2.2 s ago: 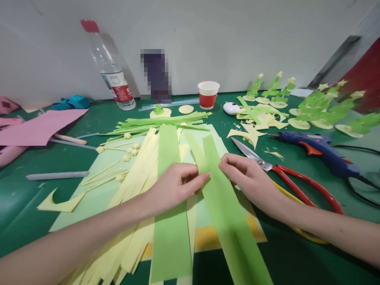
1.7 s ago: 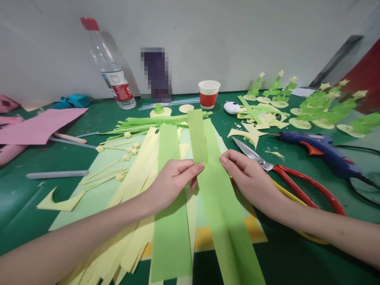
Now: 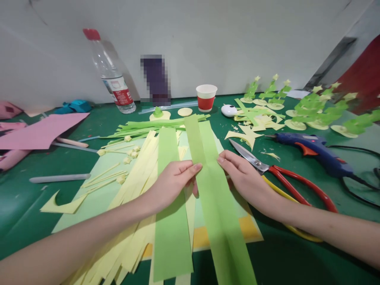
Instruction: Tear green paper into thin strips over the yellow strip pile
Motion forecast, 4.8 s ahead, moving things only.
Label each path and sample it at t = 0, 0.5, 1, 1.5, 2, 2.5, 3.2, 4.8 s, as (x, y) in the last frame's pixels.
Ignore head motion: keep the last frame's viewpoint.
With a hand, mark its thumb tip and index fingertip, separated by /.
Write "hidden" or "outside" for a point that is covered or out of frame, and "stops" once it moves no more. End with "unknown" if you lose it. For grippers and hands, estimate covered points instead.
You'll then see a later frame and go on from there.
green paper strip: (216, 194) (217, 196) (214, 196) (212, 195) (214, 197) (212, 193) (206, 189) (206, 186)
left hand: (202, 164)/(195, 189) (205, 170)/(191, 189) (198, 160)/(192, 182) (202, 165)/(191, 187) (200, 161)/(192, 185) (198, 161)/(190, 182) (201, 164)/(188, 183) (200, 163)/(186, 182)
right hand: (215, 159)/(220, 172) (209, 166)/(225, 179) (211, 157)/(220, 173) (211, 163)/(220, 176) (205, 171)/(223, 180) (211, 159)/(220, 171) (209, 162)/(222, 175) unknown

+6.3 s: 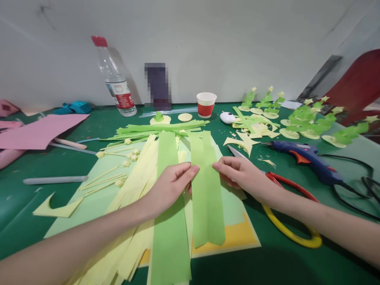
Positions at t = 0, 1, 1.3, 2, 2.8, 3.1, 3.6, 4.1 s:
green paper strip: (207, 186) (209, 190) (206, 186) (216, 192) (211, 182) (209, 180) (205, 172) (205, 164)
left hand: (199, 167)/(188, 186) (201, 169)/(191, 191) (200, 165)/(191, 186) (203, 175)/(190, 196) (204, 173)/(194, 196) (203, 170)/(194, 193) (201, 165)/(192, 191) (201, 169)/(192, 191)

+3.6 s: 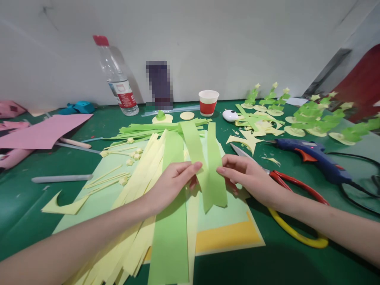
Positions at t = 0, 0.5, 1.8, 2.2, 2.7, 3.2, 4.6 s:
green paper strip: (208, 170) (208, 162) (207, 145) (190, 132) (278, 199) (238, 181) (216, 203)
narrow green paper strip: hidden hidden hidden (218, 148) (208, 157) stops
left hand: (203, 163)/(195, 189) (204, 167)/(195, 190) (207, 172)/(200, 194) (197, 161)/(196, 181) outside unknown
right hand: (212, 170)/(224, 178) (212, 170)/(230, 180) (214, 172)/(232, 182) (213, 172)/(233, 193) (240, 132)/(240, 145) (257, 122)/(278, 123) (230, 213)/(231, 220)

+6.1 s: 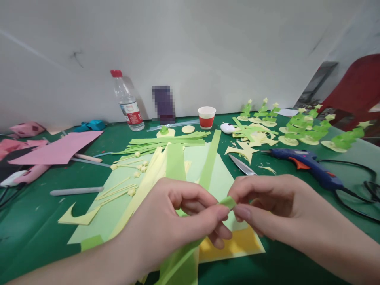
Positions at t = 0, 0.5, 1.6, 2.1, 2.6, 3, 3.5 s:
green paper strip: (190, 247) (190, 250) (183, 274) (195, 256) (229, 228) (194, 249) (222, 213)
left hand: (227, 210)/(236, 236) (227, 212)/(236, 240) (235, 251)/outside (235, 246)/(229, 264) (239, 240)/(237, 260) (238, 242)/(241, 266) (231, 230)/(227, 245)
right hand: (228, 208)/(226, 221) (227, 209)/(230, 225) (228, 231)/(245, 253) (244, 200)/(251, 215) (235, 224)/(265, 243) (253, 214)/(282, 240) (272, 188)/(294, 215)

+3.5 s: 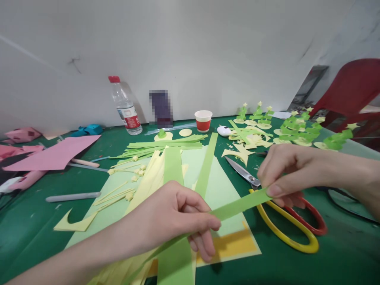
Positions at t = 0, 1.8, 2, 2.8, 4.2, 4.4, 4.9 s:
green paper strip: (217, 215) (222, 241) (235, 243) (224, 229) (232, 222) (235, 227) (239, 234)
left hand: (225, 231)/(221, 247) (227, 251)/(215, 270) (227, 255)/(221, 281) (230, 244)/(222, 260) (237, 242)/(224, 257) (242, 244)/(222, 261) (235, 245)/(222, 266)

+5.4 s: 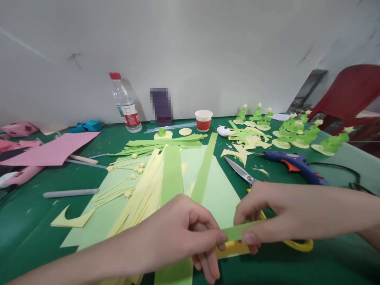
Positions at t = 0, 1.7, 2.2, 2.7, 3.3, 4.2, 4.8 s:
green paper strip: (239, 231) hidden (223, 218) (223, 217) (242, 215) (232, 182) (222, 218)
left hand: (230, 237)/(220, 268) (187, 171)/(191, 176) (212, 212)/(218, 224) (205, 196)/(200, 203) (212, 223)/(211, 240) (172, 180)/(168, 193) (207, 212)/(194, 245)

